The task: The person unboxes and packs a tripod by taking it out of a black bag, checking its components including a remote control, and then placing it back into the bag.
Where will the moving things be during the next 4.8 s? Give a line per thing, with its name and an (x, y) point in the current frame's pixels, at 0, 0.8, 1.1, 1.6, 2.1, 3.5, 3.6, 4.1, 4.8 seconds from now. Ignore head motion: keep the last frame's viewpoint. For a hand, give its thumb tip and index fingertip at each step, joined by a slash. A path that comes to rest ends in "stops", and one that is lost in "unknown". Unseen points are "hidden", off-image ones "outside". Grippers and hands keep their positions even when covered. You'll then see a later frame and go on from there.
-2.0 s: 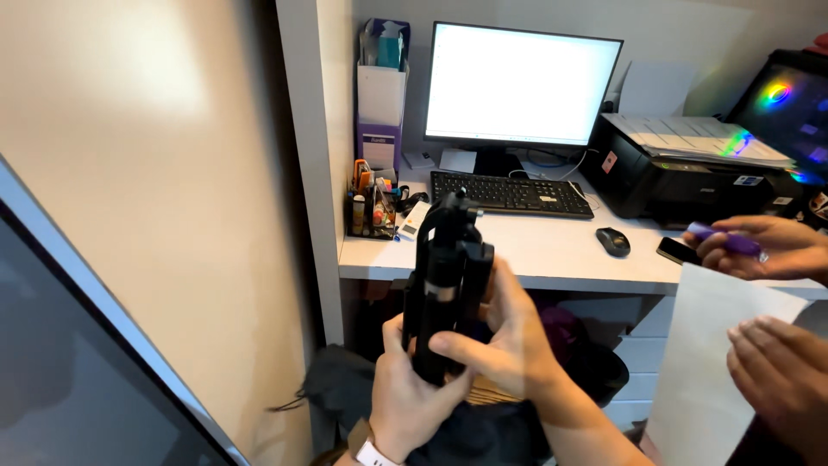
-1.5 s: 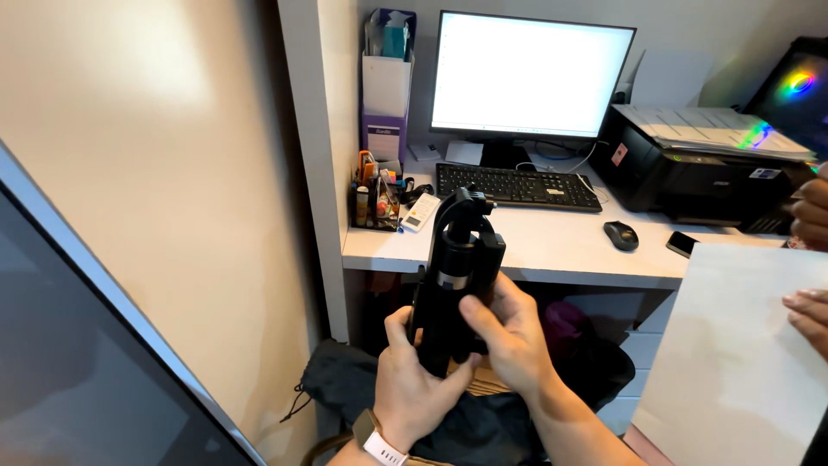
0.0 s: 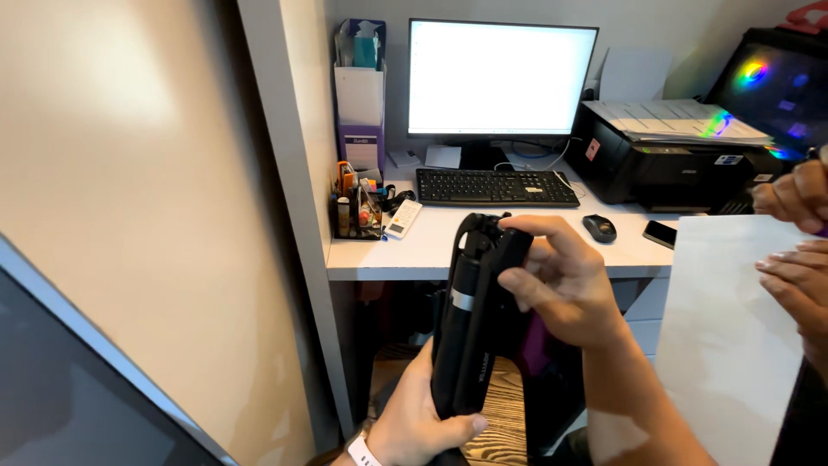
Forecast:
black folding tripod: (471, 330) (387, 303) (374, 305) (338, 270) (336, 250) (306, 281) (314, 274) (331, 269) (329, 267)
small black remote control: (512, 249) (466, 272) (443, 268) (419, 305) (423, 314) (448, 334) (453, 332) (463, 331) (456, 330)
black drawstring bag: hidden (428, 445) (418, 446) (425, 433) (432, 423) (475, 431) (479, 429) (491, 424) (488, 419)
left hand: (480, 420)/(473, 337) (423, 366)/(409, 332) (410, 367)/(395, 330) (409, 349)/(385, 311) (420, 322)/(395, 292) (439, 346)/(391, 293) (443, 344)/(399, 299) (446, 341)/(404, 292) (440, 339)/(404, 300)
right hand: (505, 275)/(510, 226) (489, 262)/(473, 244) (478, 256)/(454, 256) (451, 282)/(435, 296) (457, 296)/(429, 321) (469, 360)/(461, 315) (468, 359)/(460, 318) (477, 351)/(469, 327) (469, 351)/(464, 329)

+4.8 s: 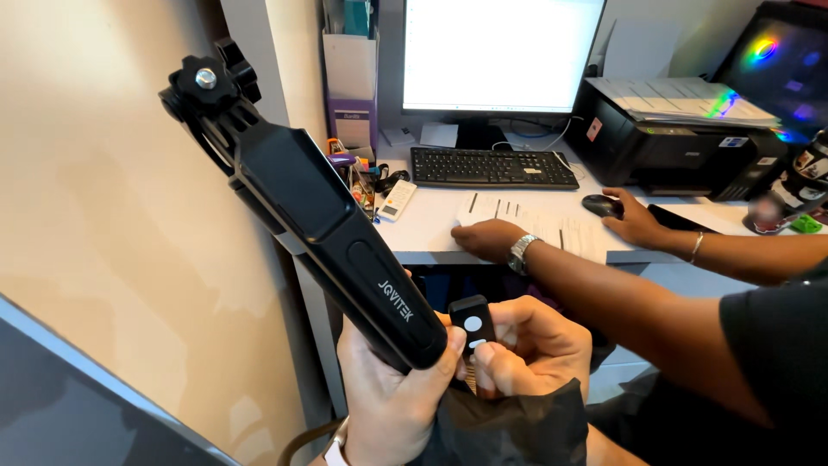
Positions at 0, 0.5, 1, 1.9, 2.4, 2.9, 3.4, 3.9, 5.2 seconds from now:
black folding tripod: (336, 249) (343, 250) (341, 251) (379, 241) (392, 240) (390, 238) (383, 238) (385, 237) (346, 245)
small black remote control: (472, 324) (474, 326) (475, 328) (460, 318) (452, 313) (455, 316) (456, 321) (453, 320) (455, 313)
black drawstring bag: (507, 427) (510, 430) (511, 433) (408, 418) (381, 401) (386, 405) (399, 415) (398, 414) (450, 412)
left hand: (456, 335)/(418, 288) (462, 336)/(429, 307) (459, 335)/(420, 286) (444, 319)/(439, 270) (435, 312)/(440, 267) (433, 315)/(441, 268) (436, 319)/(443, 269) (437, 318)/(444, 269) (439, 318)/(419, 265)
right hand: (484, 345)/(479, 321) (485, 346)/(482, 323) (485, 348)/(481, 323) (460, 330)/(469, 304) (463, 342)/(452, 283) (469, 333)/(453, 289) (469, 342)/(451, 290) (468, 341)/(450, 288) (471, 339)/(446, 283)

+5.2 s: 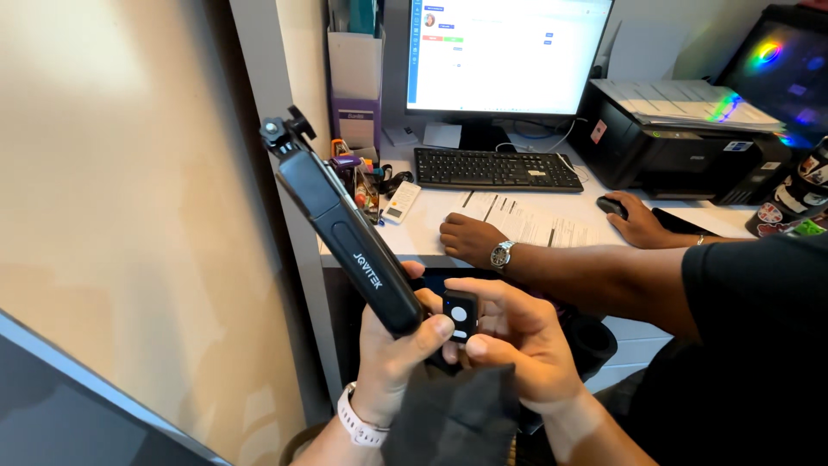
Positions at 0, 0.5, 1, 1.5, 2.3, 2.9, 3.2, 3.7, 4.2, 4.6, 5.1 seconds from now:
black folding tripod: (352, 246) (354, 249) (368, 245) (377, 256) (375, 259) (370, 253) (361, 251) (348, 245) (328, 243) (328, 247) (330, 253)
small black remote control: (459, 316) (461, 317) (484, 285) (481, 267) (466, 265) (445, 273) (436, 288) (425, 295) (419, 294) (422, 299) (427, 305)
black drawstring bag: (453, 414) (461, 418) (448, 399) (439, 407) (431, 406) (430, 397) (435, 388) (432, 379) (428, 378) (436, 390) (442, 402)
left hand: (443, 320)/(424, 268) (443, 321)/(419, 266) (435, 312)/(411, 269) (432, 321)/(411, 276) (426, 322)/(408, 278) (423, 311)/(401, 280) (420, 304)/(393, 272) (414, 296)/(389, 273) (404, 298)/(375, 260) (407, 300)/(376, 261) (410, 305)/(380, 265)
right hand: (474, 342)/(451, 285) (490, 319)/(444, 295) (508, 264)/(463, 275) (499, 253)/(460, 253) (484, 252)/(443, 252) (463, 259)/(425, 262) (451, 274)/(429, 289) (438, 291)/(443, 275) (431, 317)/(436, 291) (429, 331)/(437, 297) (436, 337)/(446, 309)

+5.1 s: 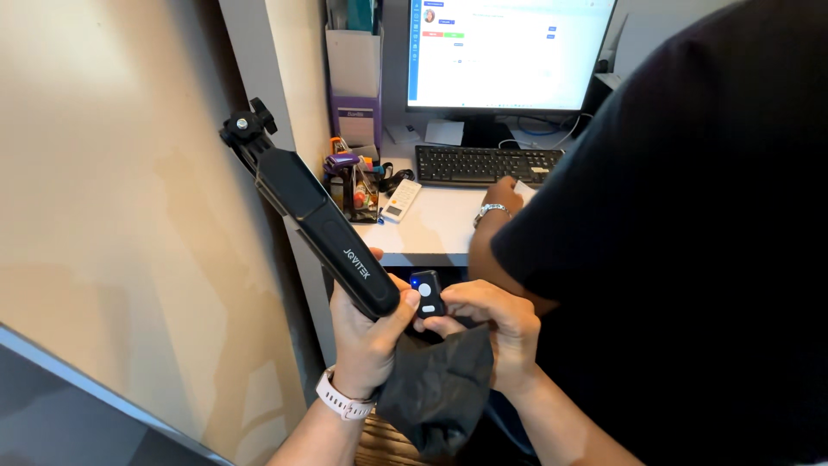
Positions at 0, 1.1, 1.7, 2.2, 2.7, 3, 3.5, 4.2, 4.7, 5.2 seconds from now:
black folding tripod: (331, 241) (320, 269) (255, 304) (155, 423) outside outside outside outside outside hidden
small black remote control: (426, 294) (425, 323) (364, 368) (289, 416) outside hidden hidden hidden hidden hidden
black drawstring bag: (437, 388) (436, 416) outside outside outside outside hidden hidden hidden hidden
left hand: (409, 293)/(381, 254) (411, 323)/(376, 270) (340, 372)/(300, 305) outside/(192, 409) outside outside outside outside outside unknown
right hand: (434, 325)/(444, 298) (432, 345)/(435, 292) (391, 346)/(343, 342) (318, 410)/(277, 377) outside unknown

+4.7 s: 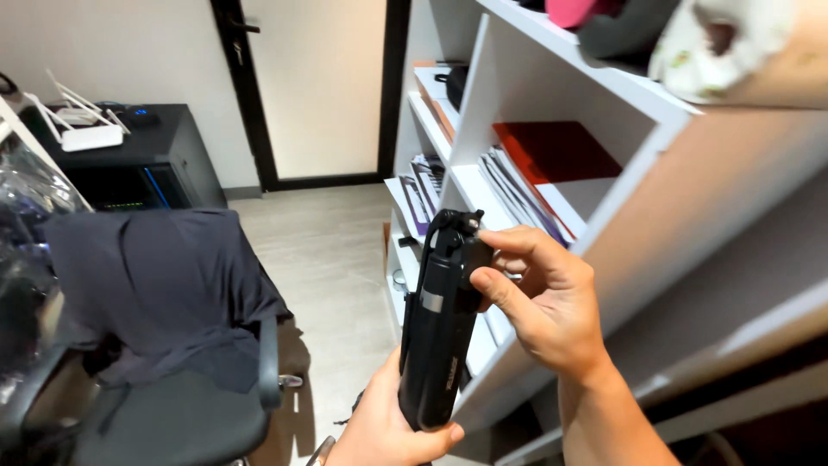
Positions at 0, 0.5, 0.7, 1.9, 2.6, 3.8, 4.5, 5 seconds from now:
black folding tripod: (439, 330) (340, 238) (309, 213) (337, 117) (333, 81) (387, 62) (378, 54) (371, 62)
small black remote control: (476, 259) (357, 184) (318, 166) (347, 69) (343, 39) (407, 34) (410, 22) outside
black drawstring bag: hidden hidden hidden hidden (288, 110) (344, 78) hidden hidden
left hand: (455, 428)/(445, 331) (341, 305)/(350, 234) (314, 277)/(323, 216) (346, 154)/(347, 122) (338, 112)/(337, 88) (386, 81)/(387, 73) (368, 71)/(380, 61) (350, 76)/(371, 70)
right hand: (478, 276)/(481, 241) (357, 200)/(359, 174) (320, 179)/(320, 153) (345, 86)/(342, 50) (342, 50)/(344, 22) (403, 37)/(412, 25) (403, 24)/(414, 16) outside

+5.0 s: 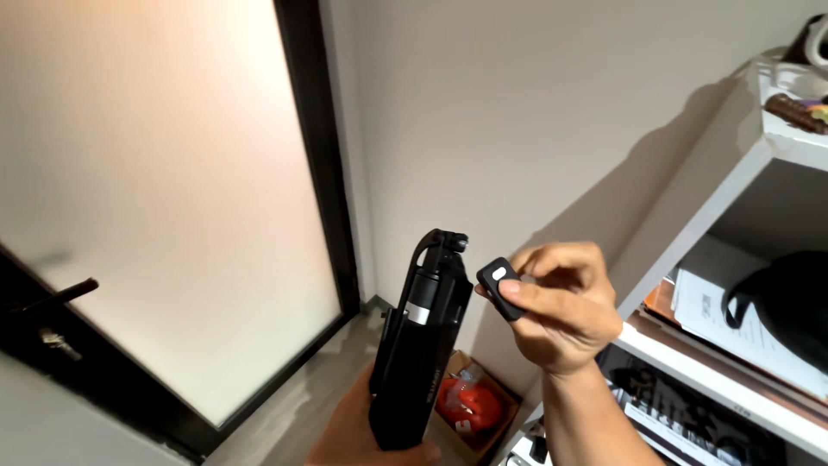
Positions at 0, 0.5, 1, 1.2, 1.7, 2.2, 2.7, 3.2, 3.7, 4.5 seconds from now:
black folding tripod: (417, 347) (405, 351) (399, 351) (402, 354) (404, 352) (404, 349) (401, 343) (413, 322) (603, 258) (512, 365)
small black remote control: (502, 287) (500, 279) (457, 285) (457, 288) (450, 297) (442, 302) (428, 296) hidden hidden hidden
black drawstring bag: hidden hidden hidden hidden hidden hidden hidden outside (418, 374) (275, 291)
left hand: (432, 447)/(412, 350) (403, 459)/(402, 373) (393, 456)/(393, 383) (395, 460)/(399, 379) (404, 458)/(403, 365) (412, 454)/(405, 365) (415, 446)/(406, 366) (437, 413)/(409, 347) (390, 285)/(389, 269) (230, 214)/(279, 199)
right hand: (495, 299)/(507, 286) (485, 291)/(480, 244) (477, 285)/(458, 265) (470, 288)/(459, 243) (453, 300)/(447, 269) (446, 306)/(440, 280) (455, 305)/(427, 277) (421, 333)/(450, 241) (566, 271)/(568, 199) (525, 385)/(474, 322)

